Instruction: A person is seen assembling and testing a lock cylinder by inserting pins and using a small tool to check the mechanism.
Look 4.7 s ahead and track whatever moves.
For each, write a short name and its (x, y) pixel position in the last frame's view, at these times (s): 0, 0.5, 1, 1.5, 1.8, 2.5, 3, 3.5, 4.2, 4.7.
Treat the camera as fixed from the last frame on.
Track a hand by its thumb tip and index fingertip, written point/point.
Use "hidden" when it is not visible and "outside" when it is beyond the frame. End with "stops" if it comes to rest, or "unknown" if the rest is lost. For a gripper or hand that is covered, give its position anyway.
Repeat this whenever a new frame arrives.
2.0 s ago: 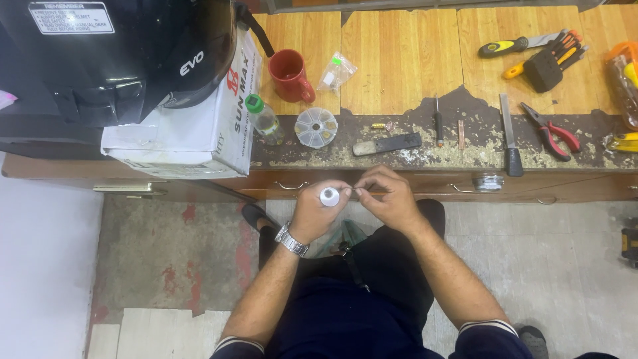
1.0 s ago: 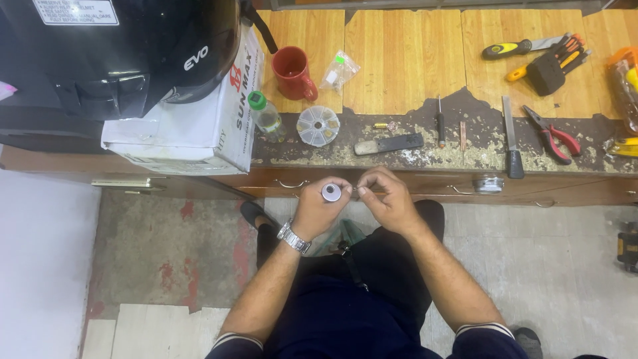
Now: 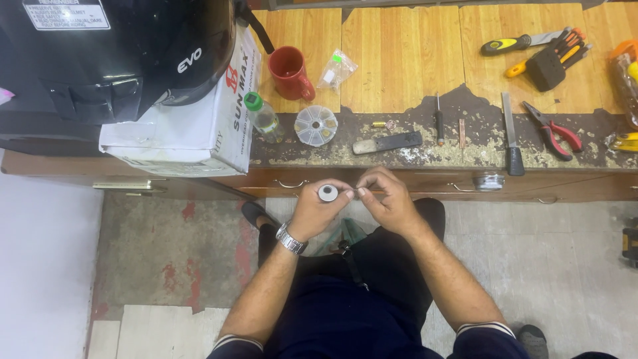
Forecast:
thin metal pin tool: (371, 191) (370, 191) (370, 192) (369, 190) (368, 191) (369, 192) (355, 190) (356, 191) (367, 197) (368, 199)
right hand: (359, 187)/(358, 188) (358, 190)/(359, 191) (357, 189)/(359, 190) (358, 189)/(358, 190) (356, 191)/(357, 191) (358, 187)/(356, 190) (358, 185)/(354, 189) (359, 185)/(351, 190) (356, 199)/(356, 193) (355, 200)/(355, 197)

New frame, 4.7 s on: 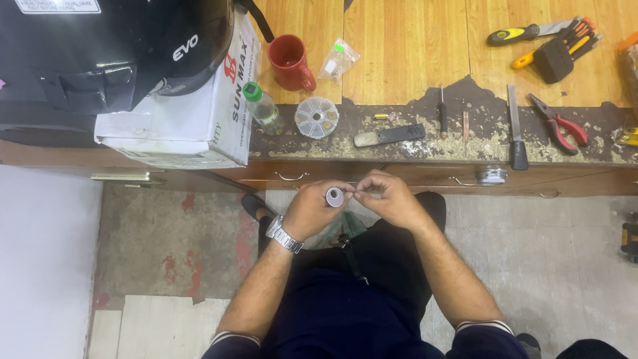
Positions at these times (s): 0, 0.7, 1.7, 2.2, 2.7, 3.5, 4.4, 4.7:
thin metal pin tool: (369, 193) (357, 194) hidden hidden hidden (354, 196) (365, 195) (364, 194)

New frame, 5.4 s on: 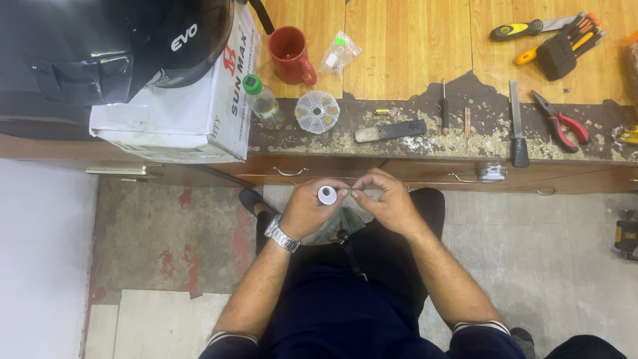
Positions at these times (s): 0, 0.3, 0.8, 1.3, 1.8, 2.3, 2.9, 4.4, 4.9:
silver lock cylinder: (326, 195) (328, 195) (331, 199) (372, 199) (378, 204) (383, 208) (367, 205) (340, 202) (336, 199)
thin metal pin tool: (364, 189) (365, 191) hidden hidden hidden hidden (389, 210) (365, 207) (366, 204)
left hand: (348, 192)/(348, 185) (349, 193)/(349, 185) (357, 204)/(356, 199) (384, 209)/(383, 207) (391, 218)/(391, 214) (397, 213)/(399, 210) (384, 208)/(386, 206) (357, 202)/(360, 198) (357, 197)/(358, 194)
right hand: (354, 193)/(354, 189) (354, 196)/(353, 189) (374, 208)/(371, 198) (428, 238)/(421, 232) (417, 235)/(414, 229) (403, 216)/(400, 216) (390, 212)/(389, 210) (360, 208)/(363, 205) (359, 205)/(358, 200)

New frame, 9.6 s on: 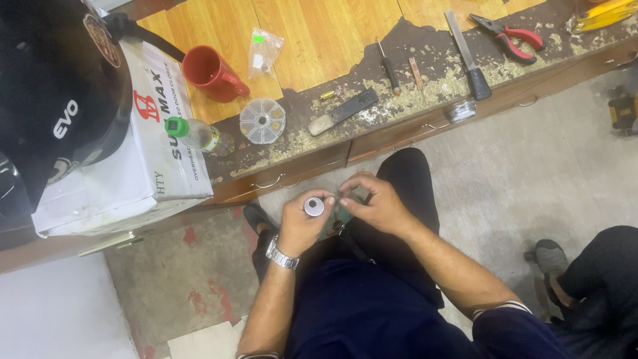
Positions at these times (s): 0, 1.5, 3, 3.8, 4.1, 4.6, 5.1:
silver lock cylinder: (313, 206) (321, 211) (309, 221) (298, 175) (307, 187) (304, 178) (287, 161)
thin metal pin tool: (349, 197) hidden hidden (335, 159) (343, 173) (336, 161) hidden
left hand: (333, 199)/(333, 195) (335, 199)/(335, 195) (327, 217)/(326, 214) (318, 162)/(318, 156) (330, 172)/(329, 165) (326, 168)/(326, 161) (301, 152)/(304, 145)
right hand: (340, 200)/(340, 191) (339, 197)/(337, 196) (364, 106)/(368, 103) (342, 149)/(339, 138) (333, 178)/(330, 172) (329, 152)/(329, 149) (311, 65)/(310, 60)

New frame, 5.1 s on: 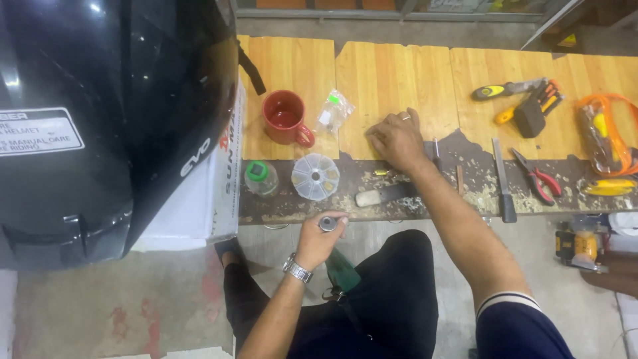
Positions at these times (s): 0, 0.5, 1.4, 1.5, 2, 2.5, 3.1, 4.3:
silver lock cylinder: (327, 223) (327, 223) (364, 267) (379, 269) (456, 302) (401, 285) (363, 300) (415, 354)
left hand: (345, 220)/(348, 213) (345, 220)/(350, 213) (385, 264)/(381, 241) (400, 267)/(398, 251) (484, 301)/(461, 303) (427, 285)/(410, 291) (386, 294)/(370, 307) (440, 340)/(413, 342)
right hand: (370, 139)/(372, 135) (385, 137)/(385, 130) (381, 275)/(376, 266) (382, 275)/(376, 266) (393, 267)/(389, 259) (378, 264)/(374, 254) (366, 264)/(363, 264) (368, 281)/(365, 274)

